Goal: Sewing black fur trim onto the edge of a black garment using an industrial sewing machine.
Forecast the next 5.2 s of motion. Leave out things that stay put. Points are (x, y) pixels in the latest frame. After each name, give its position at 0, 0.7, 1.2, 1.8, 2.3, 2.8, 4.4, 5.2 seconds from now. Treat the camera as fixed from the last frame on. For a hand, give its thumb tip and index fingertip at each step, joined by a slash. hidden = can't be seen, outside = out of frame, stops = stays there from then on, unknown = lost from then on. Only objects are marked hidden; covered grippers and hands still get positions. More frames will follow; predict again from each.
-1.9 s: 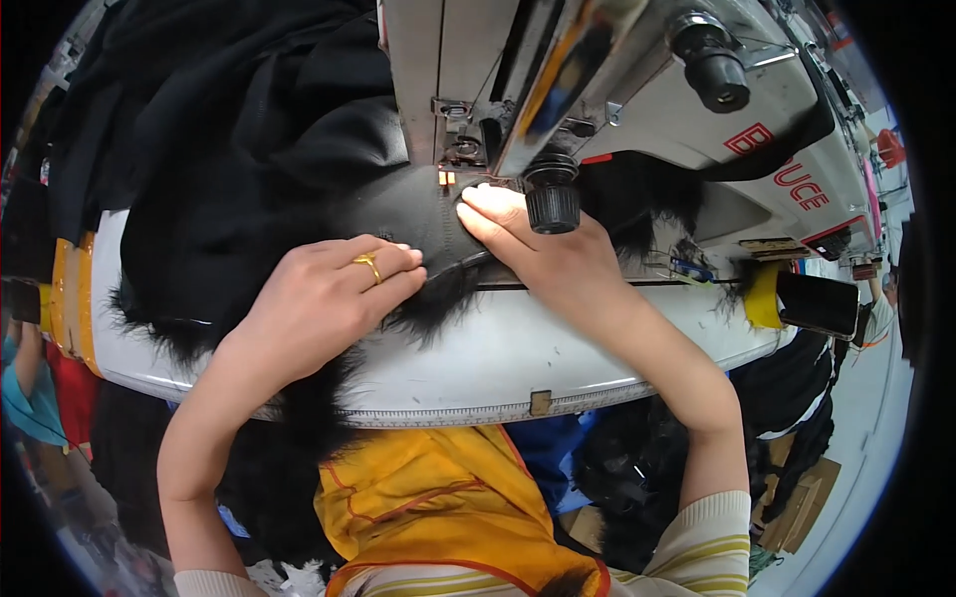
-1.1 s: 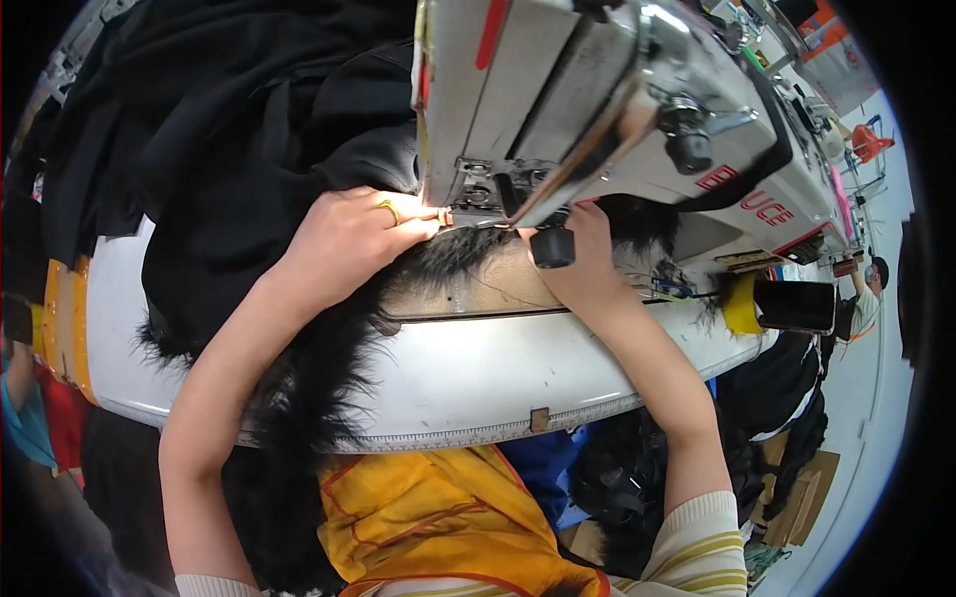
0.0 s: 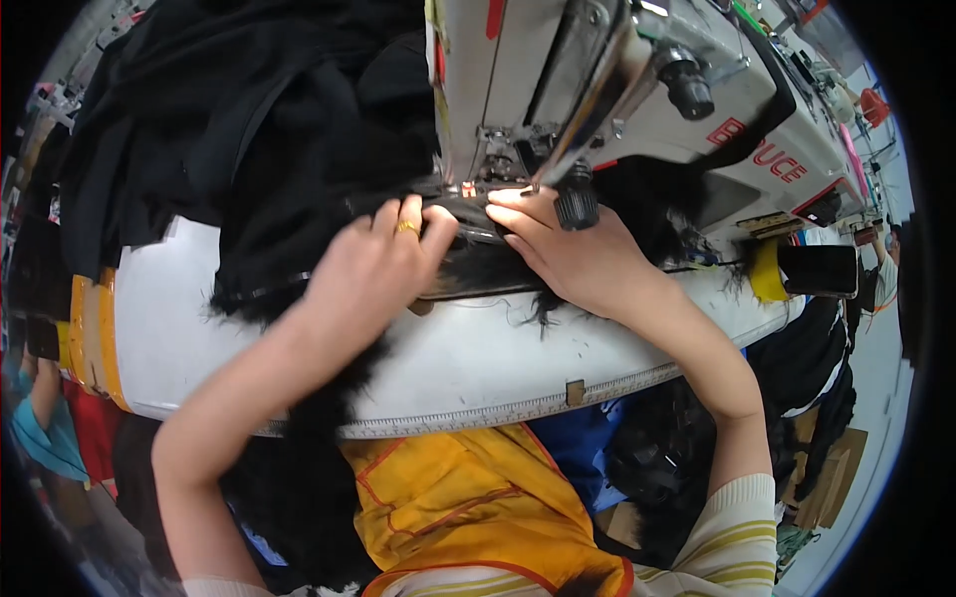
black garment: (284, 131) (271, 154) (283, 173) (280, 108) (270, 114) (259, 117) (227, 89) outside
black fur trim strip: (347, 373) (331, 444) (362, 393) (369, 339) (366, 337) (360, 335) (388, 375) (414, 345)
left hand: (408, 231)/(419, 205) (390, 261)/(405, 210) (433, 260)/(459, 222) (417, 230)/(458, 209) (421, 226)/(454, 207) (408, 225)/(452, 198) (494, 238)/(484, 227) (444, 264)/(469, 251)
right hand: (522, 250)/(496, 209) (535, 261)/(492, 217) (517, 267)/(494, 217) (578, 210)/(569, 197) (576, 209)/(564, 195) (552, 205)/(543, 197) (551, 221)/(527, 188) (488, 287)/(490, 277)

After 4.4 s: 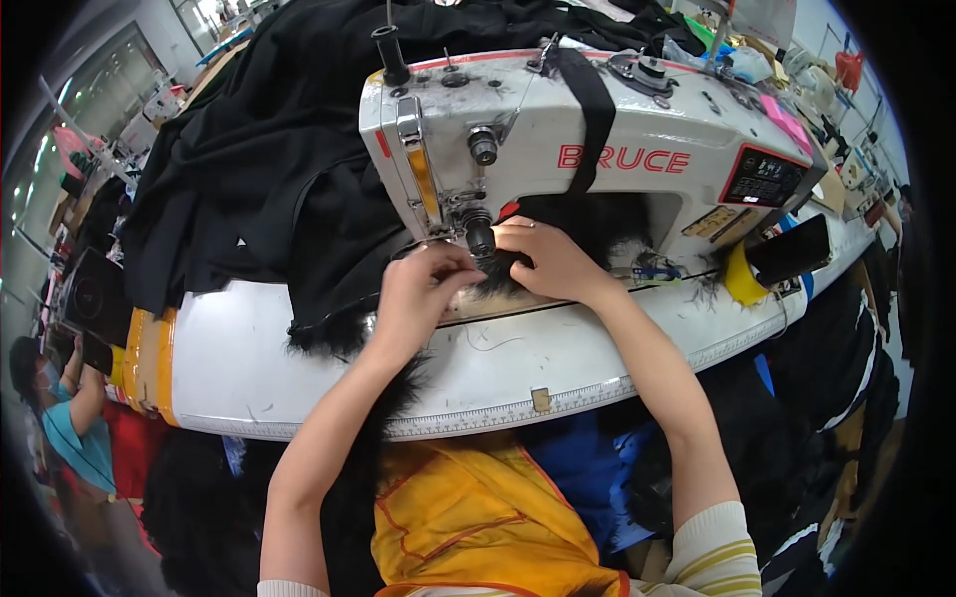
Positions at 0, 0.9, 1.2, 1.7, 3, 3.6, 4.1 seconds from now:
black garment: (276, 187) (273, 137) (283, 137) (296, 177) (298, 221) (304, 216) (302, 225)
black fur trim strip: (391, 391) (399, 354) (394, 369) (387, 434) (396, 368) stops
left hand: (468, 283)/(461, 275) (420, 297)/(433, 285) (420, 283)/(432, 269) (464, 351)/(484, 324) (431, 259)/(425, 252) (436, 255)/(428, 251) (437, 253)/(428, 246)
right hand: (516, 266)/(492, 242) (462, 318)/(466, 312) (476, 257)/(478, 255) (523, 382)/(520, 375) (651, 277)/(649, 252) (490, 271)/(484, 262) (488, 269)/(487, 264)

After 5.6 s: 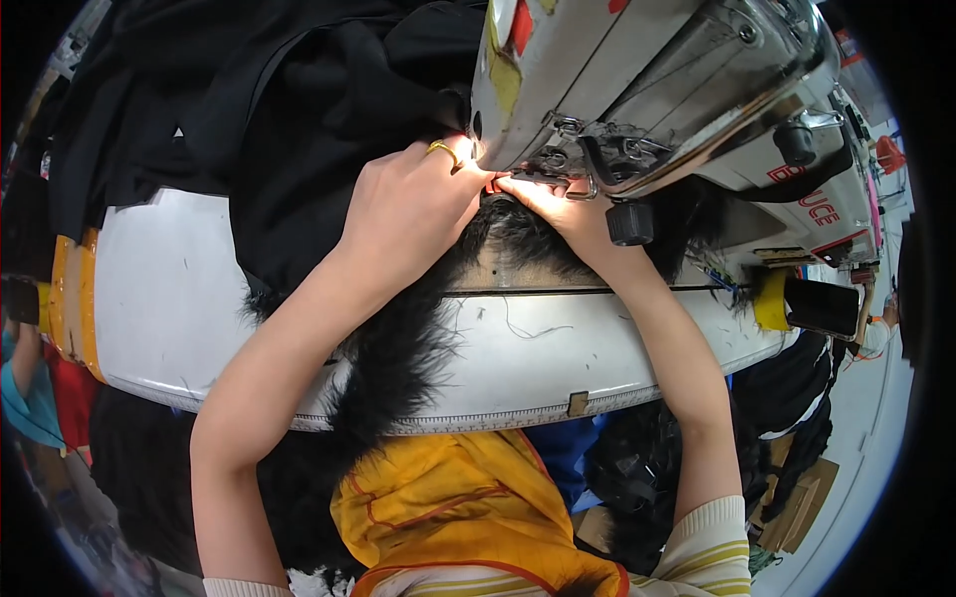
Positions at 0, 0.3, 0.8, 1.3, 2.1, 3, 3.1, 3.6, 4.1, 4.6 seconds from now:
black garment: (276, 101) (276, 103) (275, 89) (266, 75) (310, 76) (309, 57) (303, 53) (275, 65) (287, 112) (293, 96)
black fur trim strip: (400, 336) (399, 339) (389, 338) (385, 345) (387, 367) (375, 331) (371, 331) (353, 319) (317, 331) (309, 340)
left hand: (474, 189)/(468, 180) (475, 187)/(466, 182) (466, 186)/(473, 169) (459, 217)/(468, 195) (450, 263)/(477, 234) (408, 214)/(434, 201) (410, 212)/(435, 200) (410, 189)/(441, 177) (391, 232)/(434, 218) (391, 253)/(426, 226)
right hand: (517, 193)/(526, 179) (512, 188)/(524, 178) (495, 184)/(530, 192) (560, 230)/(544, 187) (557, 257)/(547, 233) (564, 223)/(563, 230) (563, 226)/(560, 231) (560, 212)/(559, 208) (576, 256)/(534, 212) (593, 264)/(557, 225)

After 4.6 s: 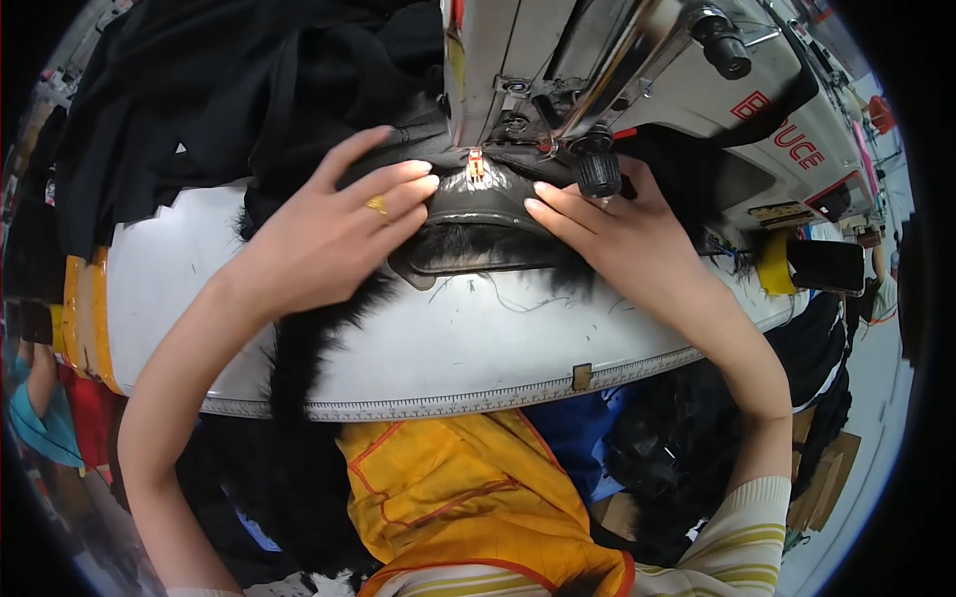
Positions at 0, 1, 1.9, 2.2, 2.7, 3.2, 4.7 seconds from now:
black garment: (276, 97) (278, 83) (271, 80) (245, 64) (229, 57) (252, 45) (273, 88)
black fur trim strip: (311, 328) (340, 313) (333, 317) (351, 335) (384, 326) (327, 345) (320, 332)
left hand: (385, 240)/(416, 212) (429, 199)/(458, 185) (424, 219)/(456, 200) (423, 186)/(455, 170) (473, 211)/(480, 203) (421, 218)/(462, 210) (399, 216)/(443, 192)
right hand: (583, 236)/(543, 200) (590, 200)/(562, 188) (572, 249)/(564, 227) (593, 225)/(527, 187) (601, 222)/(523, 183) (576, 198)/(550, 184) (610, 230)/(565, 195)

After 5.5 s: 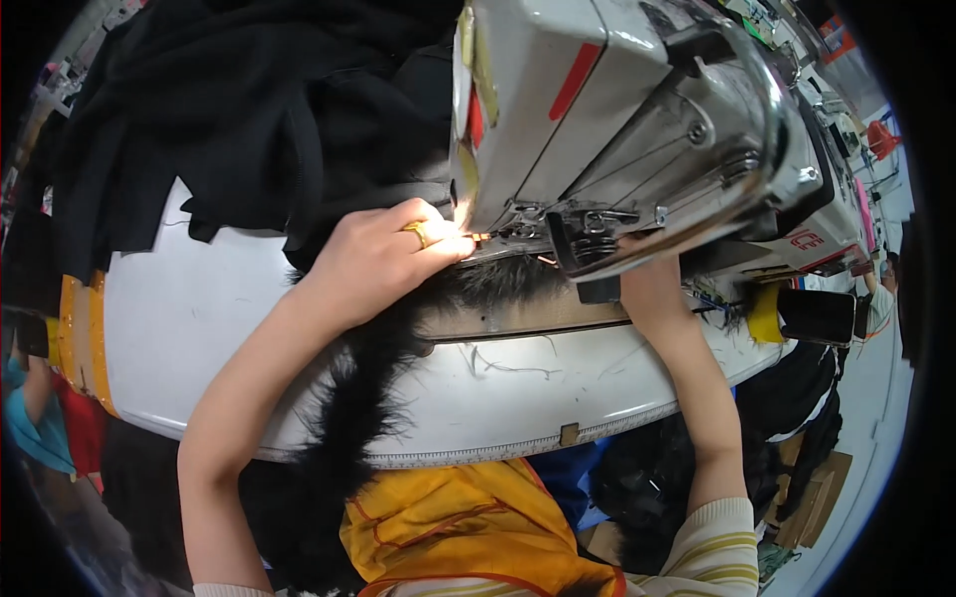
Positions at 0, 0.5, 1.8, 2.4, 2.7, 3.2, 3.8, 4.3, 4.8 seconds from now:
black garment: (276, 127) (272, 130) (285, 171) (267, 131) (269, 131) (258, 136) (264, 155) (272, 129) (259, 124)
black fur trim strip: (370, 366) (365, 358) (335, 429) (338, 380) (339, 380) (330, 370) (337, 414) (368, 360) (372, 357)
left hand: (433, 264)/(457, 248) (419, 252)/(439, 237) (433, 313)/(448, 294) (418, 271)/(454, 247) (422, 268)/(460, 242) (396, 270)/(441, 257) (381, 331)/(424, 317) (414, 259)/(451, 250) (423, 249)/(462, 233)
right hand: (609, 257)/(582, 232) (600, 265)/(566, 231) (542, 291)/(495, 259) (603, 241)/(576, 226) (595, 240)/(574, 228) (606, 249)/(574, 229) (577, 257)/(530, 235) (605, 232)/(601, 218) (599, 237)/(588, 219)

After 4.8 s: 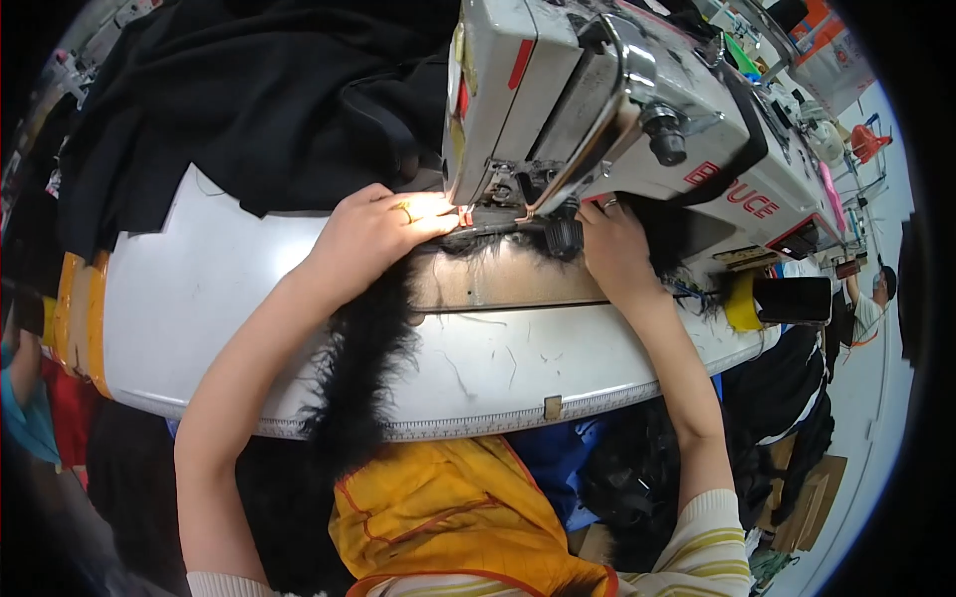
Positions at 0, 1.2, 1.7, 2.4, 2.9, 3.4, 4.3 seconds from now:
black garment: (276, 116) (288, 109) (290, 113) (264, 66) (266, 45) (246, 69) (268, 101)
black fur trim strip: (366, 336) (361, 342) (385, 333) (427, 337) (398, 361) (493, 347) (579, 379)
left hand: (417, 234)/(452, 220) (400, 264)/(420, 248) (426, 251)/(452, 234) (464, 227)/(464, 221) (446, 255)/(457, 231) (413, 277)/(432, 254) (409, 299)/(436, 285)
right hand: (577, 229)/(567, 213) (537, 259)/(535, 254) (584, 241)/(585, 232) (585, 221)/(564, 199) (500, 337)/(482, 323) (431, 297)/(431, 300) (486, 299)/(462, 284)

